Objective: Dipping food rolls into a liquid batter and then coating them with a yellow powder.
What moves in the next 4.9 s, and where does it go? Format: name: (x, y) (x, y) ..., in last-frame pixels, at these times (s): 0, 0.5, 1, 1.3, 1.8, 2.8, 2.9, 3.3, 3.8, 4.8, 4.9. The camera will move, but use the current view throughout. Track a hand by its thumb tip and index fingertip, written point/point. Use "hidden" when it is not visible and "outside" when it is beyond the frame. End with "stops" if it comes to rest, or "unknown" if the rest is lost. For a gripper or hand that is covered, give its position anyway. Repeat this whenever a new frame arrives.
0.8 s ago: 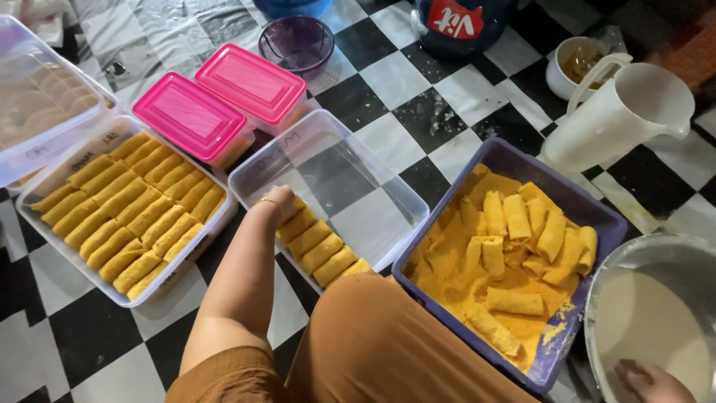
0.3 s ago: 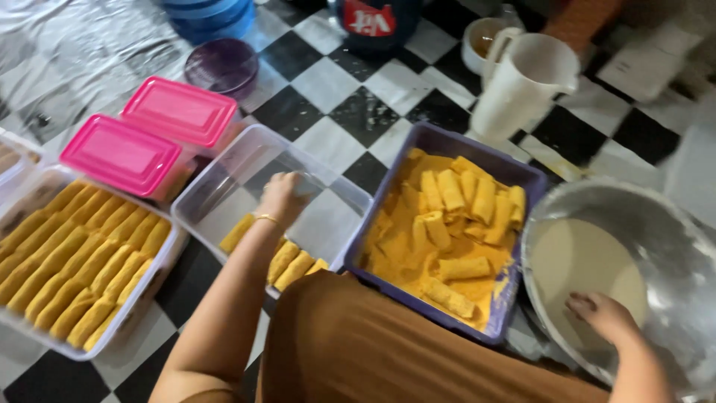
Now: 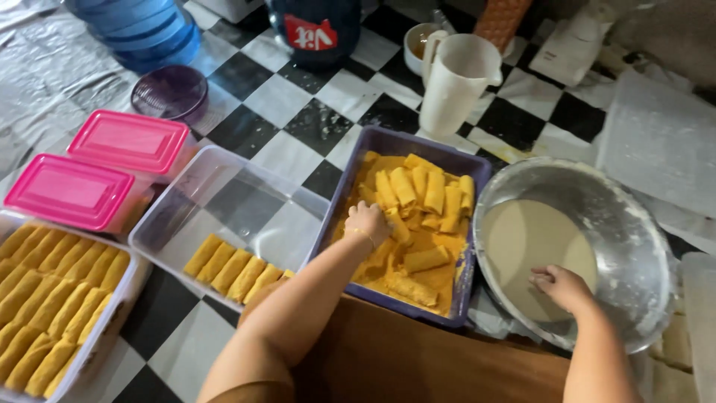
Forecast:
yellow crumb-coated roll: (399, 228) (408, 233) (251, 173) (192, 234) (195, 233) (178, 241) stops
yellow crumb-coated roll: (382, 232) (382, 232) (382, 232) (382, 232) (382, 232) (381, 223) (380, 217) (295, 199) (192, 234) hidden hidden
left hand: (389, 227)/(379, 218) (404, 240)/(413, 217) (239, 168)/(240, 162) (195, 237)/(196, 219) (195, 234)/(187, 228) (378, 215)/(377, 199) (382, 234)/(376, 200) (294, 208)/(293, 187) (170, 226)/(166, 229) (382, 182)/(373, 182) (378, 189)/(375, 181)
right hand: (536, 282)/(537, 276) (541, 283)/(542, 277) (543, 280)/(545, 278) (552, 291)/(549, 284) (539, 282)/(544, 281) (537, 282)/(539, 276) (537, 283)/(539, 276) (544, 282)/(545, 278) (556, 283)/(557, 273) (525, 285)/(523, 278) (521, 284)/(521, 275)

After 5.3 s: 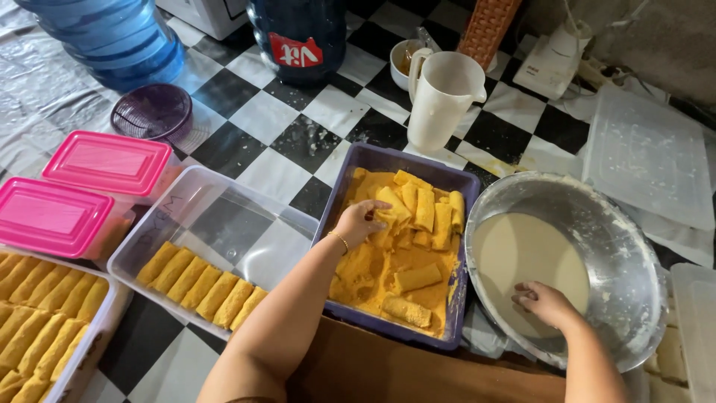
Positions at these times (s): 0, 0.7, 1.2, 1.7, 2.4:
yellow crumb-coated roll: (393, 205) (265, 235) (292, 271) stops
yellow crumb-coated roll: (368, 211) (368, 211) (368, 211) (354, 217) (388, 247)
left hand: (384, 227)/(387, 204) (278, 236)/(253, 210) (300, 262)/(309, 261) (362, 218)/(349, 220) (385, 258)/(388, 239)

